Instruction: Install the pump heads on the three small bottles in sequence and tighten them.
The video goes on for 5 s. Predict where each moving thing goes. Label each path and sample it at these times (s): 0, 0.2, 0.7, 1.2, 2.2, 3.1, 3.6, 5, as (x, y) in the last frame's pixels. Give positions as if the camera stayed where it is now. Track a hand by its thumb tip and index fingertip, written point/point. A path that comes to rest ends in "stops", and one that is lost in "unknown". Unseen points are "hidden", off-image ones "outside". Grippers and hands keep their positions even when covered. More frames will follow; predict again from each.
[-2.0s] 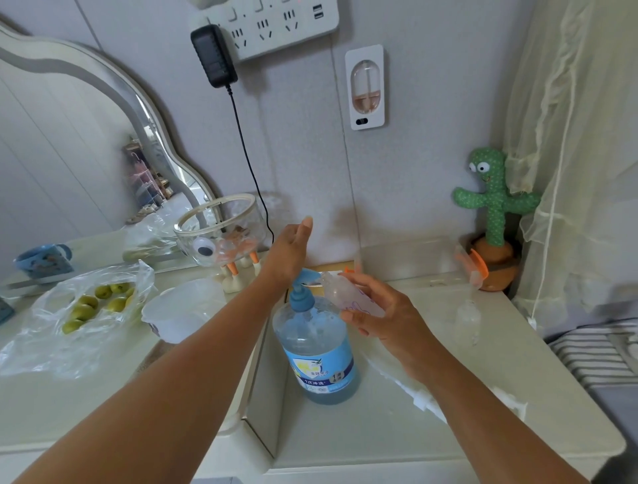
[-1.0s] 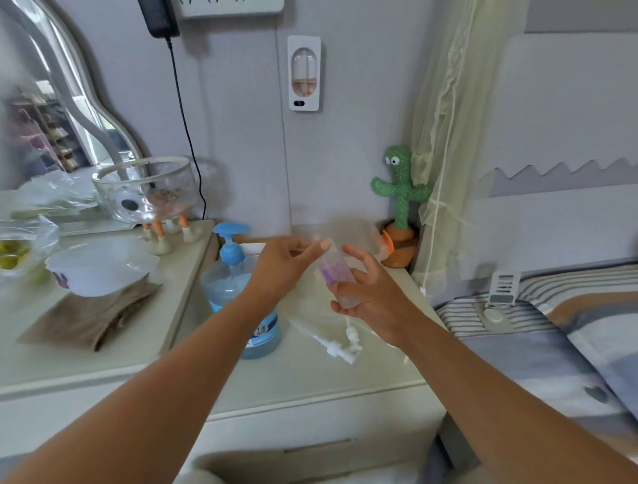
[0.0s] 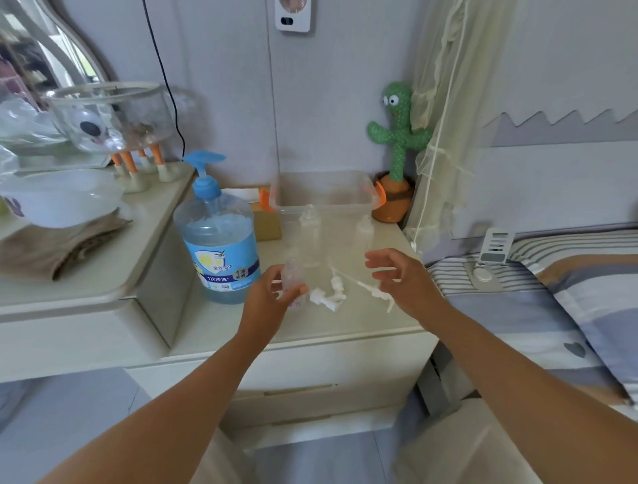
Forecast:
white pump head with tube: (337, 285) (337, 285) (337, 285) (334, 298) (318, 211) (289, 246) (290, 249) (288, 253)
left hand: (307, 284)/(296, 271) (306, 293)/(299, 275) (302, 297)/(297, 280) stops
right hand: (387, 283)/(367, 257) (392, 282)/(369, 264) (361, 288)/(329, 283) (344, 293)/(327, 293) (318, 213)/(316, 205) (291, 252)/(287, 243) (287, 257)/(289, 250) (282, 269)/(288, 252)

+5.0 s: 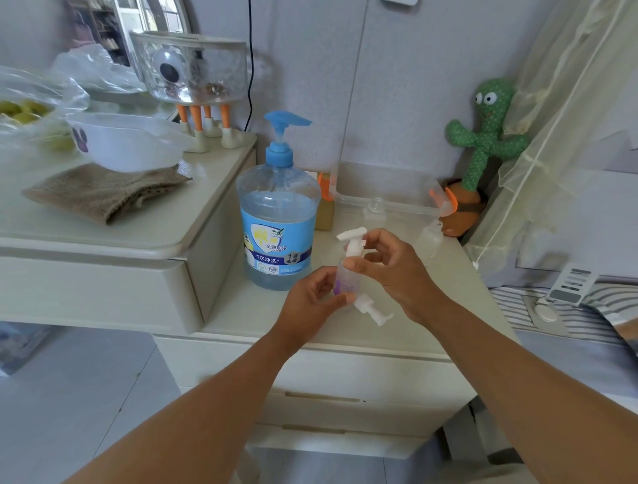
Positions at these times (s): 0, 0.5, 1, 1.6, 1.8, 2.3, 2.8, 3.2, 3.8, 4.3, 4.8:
right hand: (345, 260)/(352, 243) (337, 259)/(343, 229) (349, 261)/(347, 236) (344, 262)/(348, 248) (348, 258)/(345, 243) (344, 260)/(349, 249) (346, 259)/(345, 244) (345, 259)/(350, 242) (348, 256)/(342, 245) (345, 254)/(349, 240) (396, 278)/(398, 258)

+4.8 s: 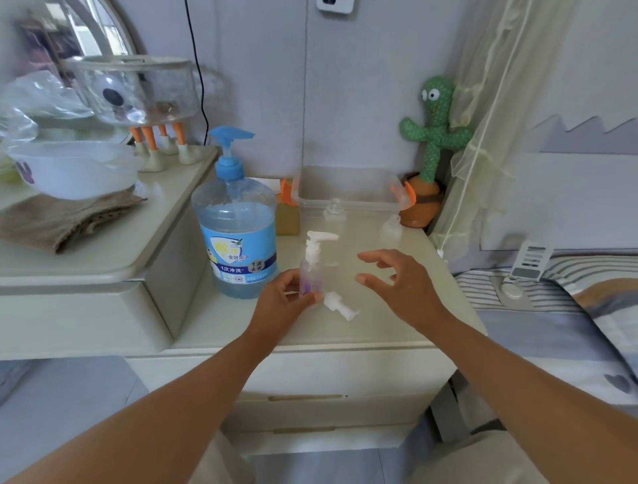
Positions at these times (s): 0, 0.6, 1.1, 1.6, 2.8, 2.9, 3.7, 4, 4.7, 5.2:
small clear bottle with purple print: (310, 279) (361, 247) (366, 243) stops
white pump head with tube: (314, 247) (363, 216) (368, 216) (372, 213) stops
white pump head with tube: (406, 298) (406, 298) (406, 298) (406, 298) (406, 294) (408, 288) (452, 242) (466, 239) (467, 229) (487, 222)
left hand: (321, 293)/(315, 280) (372, 261)/(362, 245) (372, 254)/(362, 248) (370, 254)/(363, 241) (317, 279)/(318, 273) (317, 281)/(319, 274) (328, 264)/(332, 257) (341, 259)/(347, 252) (343, 260)/(346, 253) (407, 255)/(388, 237)
right hand: (356, 275)/(358, 255) (393, 292)/(395, 278) (408, 281)/(401, 279) (412, 281)/(402, 282) (397, 299)/(407, 293) (398, 294)/(406, 287) (433, 248)/(436, 243) (446, 245)/(447, 242) (454, 239)/(451, 226) (472, 230)/(483, 205)

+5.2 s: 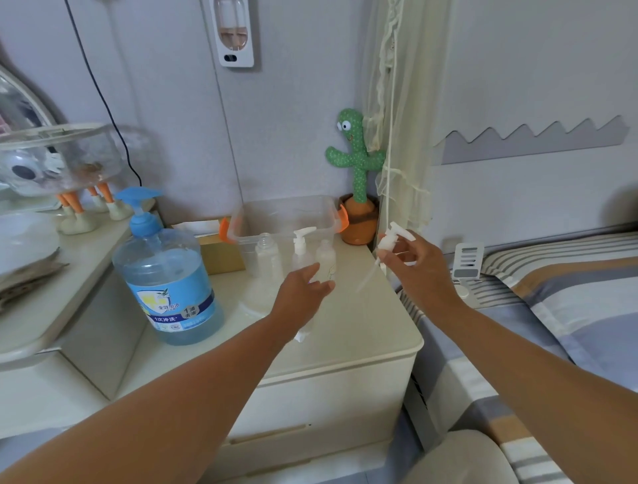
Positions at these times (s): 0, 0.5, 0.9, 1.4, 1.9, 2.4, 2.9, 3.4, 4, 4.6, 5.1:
small clear round bottle with faint print: (326, 261) (327, 260) (331, 257) (335, 280) (338, 295) stops
white pump head with tube: (390, 239) (392, 234) (387, 226) (375, 199) (347, 231) (336, 249) (337, 244) (341, 241) (341, 254) (337, 260) (338, 262)
left hand: (332, 278)/(317, 262) (345, 272)/(326, 265) (342, 265)/(323, 260) (343, 284)/(330, 281) (346, 300)/(334, 303) (348, 302)/(340, 298) (349, 303)/(339, 299) stops
right hand: (381, 248)/(386, 224) (384, 242)/(388, 222) (378, 235)/(380, 218) (366, 210)/(371, 186) (341, 243)/(341, 214) (333, 260)/(326, 238) (334, 250)/(328, 231) (336, 248)/(334, 230) (335, 262)/(335, 245) (334, 266)/(337, 257) (331, 269)/(338, 264)

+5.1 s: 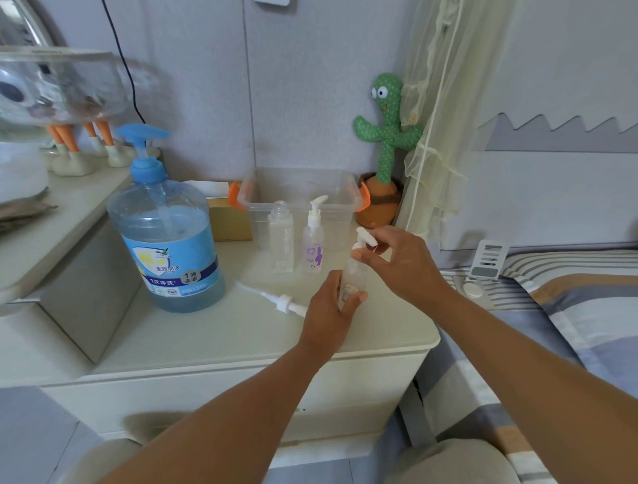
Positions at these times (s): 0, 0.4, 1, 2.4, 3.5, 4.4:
right hand: (353, 249)/(360, 245) (350, 268)/(359, 221) (340, 262)/(359, 234) (345, 260)/(364, 221) (347, 261)/(362, 219) (353, 260)/(365, 221)

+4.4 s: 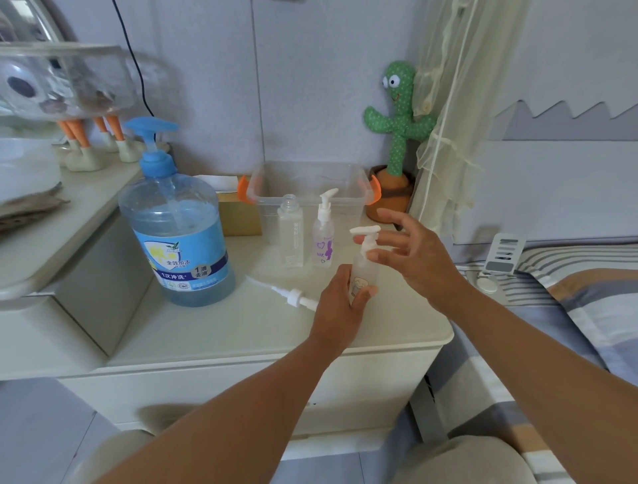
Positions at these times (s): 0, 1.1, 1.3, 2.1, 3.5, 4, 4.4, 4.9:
small clear round bottle with faint print: (363, 275) (362, 274) (363, 277) (370, 269) (342, 246) stops
white pump head with tube: (368, 239) (367, 237) (368, 238) (376, 229) (348, 209) stops
white pump head with tube: (294, 296) (294, 296) (294, 296) (294, 296) (294, 297) (319, 283) (348, 226) (355, 178)
left hand: (374, 281)/(362, 282) (368, 282)/(359, 283) (367, 283)/(359, 285) (353, 271)/(345, 242) (259, 283)/(270, 267) (262, 273)/(261, 249) (270, 247)/(251, 224) (305, 230)/(293, 213)
right hand: (365, 254)/(376, 214) (360, 251)/(372, 213) (361, 251)/(376, 217) (361, 261)/(370, 241) (276, 309)/(299, 286) (307, 291)/(317, 281) (334, 234)/(348, 225) (340, 181)/(359, 175)

